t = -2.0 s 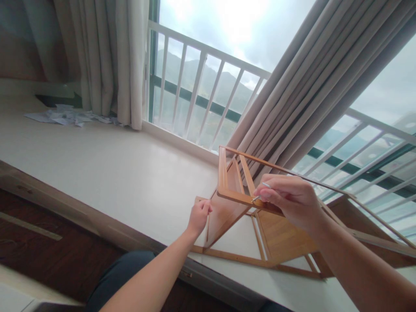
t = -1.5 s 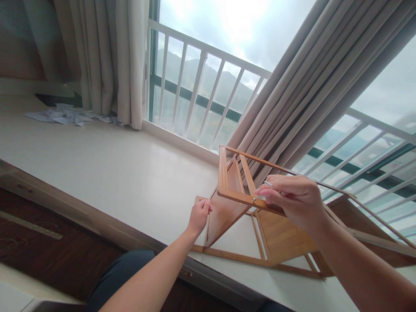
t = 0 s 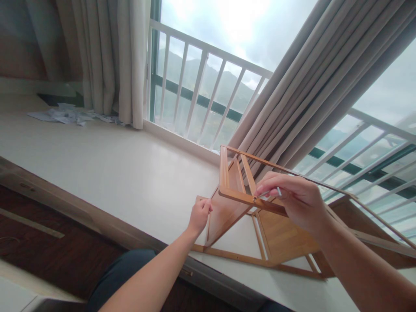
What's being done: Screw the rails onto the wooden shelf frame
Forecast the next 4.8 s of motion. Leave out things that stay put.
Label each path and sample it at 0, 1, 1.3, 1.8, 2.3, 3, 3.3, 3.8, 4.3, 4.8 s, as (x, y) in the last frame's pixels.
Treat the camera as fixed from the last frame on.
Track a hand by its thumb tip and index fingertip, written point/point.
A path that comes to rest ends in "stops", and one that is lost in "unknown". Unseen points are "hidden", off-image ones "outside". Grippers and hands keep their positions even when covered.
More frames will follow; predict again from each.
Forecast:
metal hex key: (272, 193) (270, 194) (268, 194) (262, 193) (262, 194) (263, 194) (263, 195) (264, 193) stops
right hand: (274, 191)/(257, 196) (268, 191)/(256, 199) (265, 190)/(256, 196) (279, 196)/(251, 182) (274, 191)/(252, 187) (268, 188)/(254, 190) (268, 189)/(254, 192) (269, 188)/(260, 178) (269, 193)/(260, 183) (265, 192)/(261, 183)

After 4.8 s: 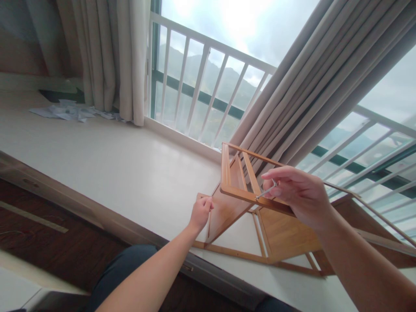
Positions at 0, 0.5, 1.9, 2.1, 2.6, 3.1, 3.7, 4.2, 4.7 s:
right hand: (268, 190)/(263, 180) (268, 189)/(264, 179) (274, 183)/(271, 184) (274, 183)/(271, 185) (275, 185)/(271, 187) (273, 186)/(267, 188) (270, 184)/(269, 190) (269, 183)/(272, 195) (268, 178)/(275, 195)

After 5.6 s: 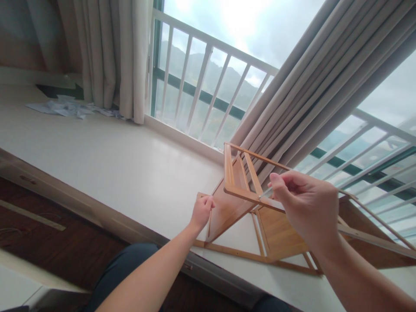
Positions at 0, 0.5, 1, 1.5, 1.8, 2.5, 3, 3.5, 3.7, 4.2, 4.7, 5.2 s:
right hand: (272, 176)/(274, 194) (271, 177)/(273, 192) (278, 174)/(285, 196) (279, 179)/(271, 185) (279, 184)/(269, 190) (281, 186)/(265, 193) (281, 187)/(268, 196) (282, 185)/(266, 193) (278, 184)/(267, 191) (272, 187)/(272, 193) (270, 187)/(280, 197) (269, 182)/(288, 198)

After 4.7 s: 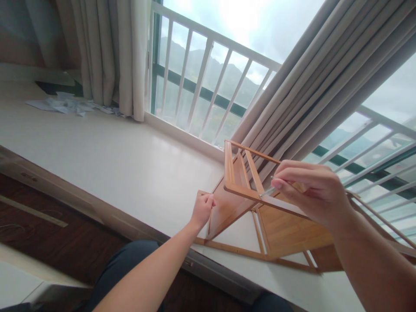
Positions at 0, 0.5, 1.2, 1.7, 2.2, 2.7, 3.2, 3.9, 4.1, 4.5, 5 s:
right hand: (272, 185)/(282, 195) (271, 180)/(290, 197) (274, 177)/(295, 198) (280, 176)/(274, 184) (278, 181)/(268, 187) (278, 183)/(267, 190) (278, 183)/(265, 192) (276, 189)/(267, 192) (276, 189)/(267, 191) (272, 187)/(267, 193) (271, 180)/(277, 197)

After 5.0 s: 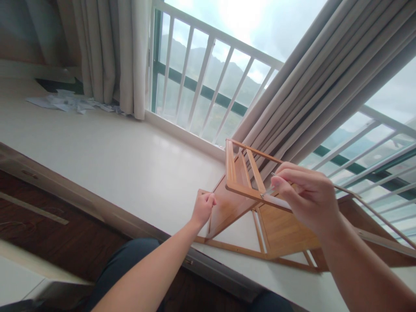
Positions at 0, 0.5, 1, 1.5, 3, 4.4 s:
metal hex key: (269, 189) (268, 191) (267, 190) (278, 182) (274, 187) (269, 188)
right hand: (273, 179)/(279, 196) (276, 178)/(296, 198) (276, 177)/(291, 200) (285, 176)/(278, 183) (272, 185)/(266, 193) (270, 180)/(269, 194)

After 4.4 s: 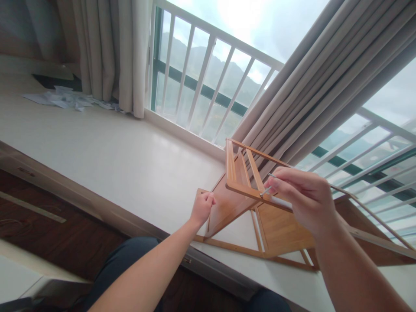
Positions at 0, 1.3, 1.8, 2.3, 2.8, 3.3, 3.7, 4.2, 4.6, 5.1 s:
right hand: (270, 179)/(268, 193) (272, 178)/(277, 199) (272, 176)/(267, 183) (272, 183)/(264, 189) (270, 187)/(263, 193) (269, 183)/(265, 194) (268, 184)/(267, 195) stops

